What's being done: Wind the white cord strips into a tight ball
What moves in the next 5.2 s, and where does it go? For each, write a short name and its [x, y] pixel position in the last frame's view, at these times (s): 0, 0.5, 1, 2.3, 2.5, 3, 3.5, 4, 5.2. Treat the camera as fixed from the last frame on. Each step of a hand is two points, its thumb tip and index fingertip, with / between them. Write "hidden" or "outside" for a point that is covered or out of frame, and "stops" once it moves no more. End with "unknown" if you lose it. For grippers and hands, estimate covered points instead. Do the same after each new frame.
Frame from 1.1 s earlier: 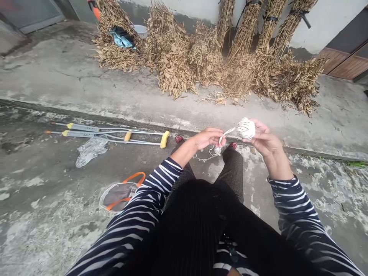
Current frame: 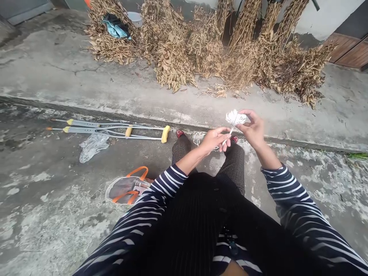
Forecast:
ball of white cord: [236, 118] [239, 113] [235, 112] [216, 147] [213, 153] [217, 150] [219, 157] [223, 146] [214, 152]
left hand: [233, 135]/[232, 133] [223, 135]/[222, 139] [222, 143]/[220, 150] [210, 100]/[211, 104] [202, 112]/[202, 110] [217, 142]/[220, 141] [211, 148]/[211, 150] [210, 152]/[204, 153] [214, 119]/[214, 118]
right hand: [235, 124]/[239, 115] [237, 120]/[245, 105] [231, 120]/[234, 107] [219, 152]/[216, 146] [218, 157]/[216, 147] [222, 152]/[220, 143] [222, 160]/[220, 149] [224, 151]/[221, 142] [217, 157]/[214, 150]

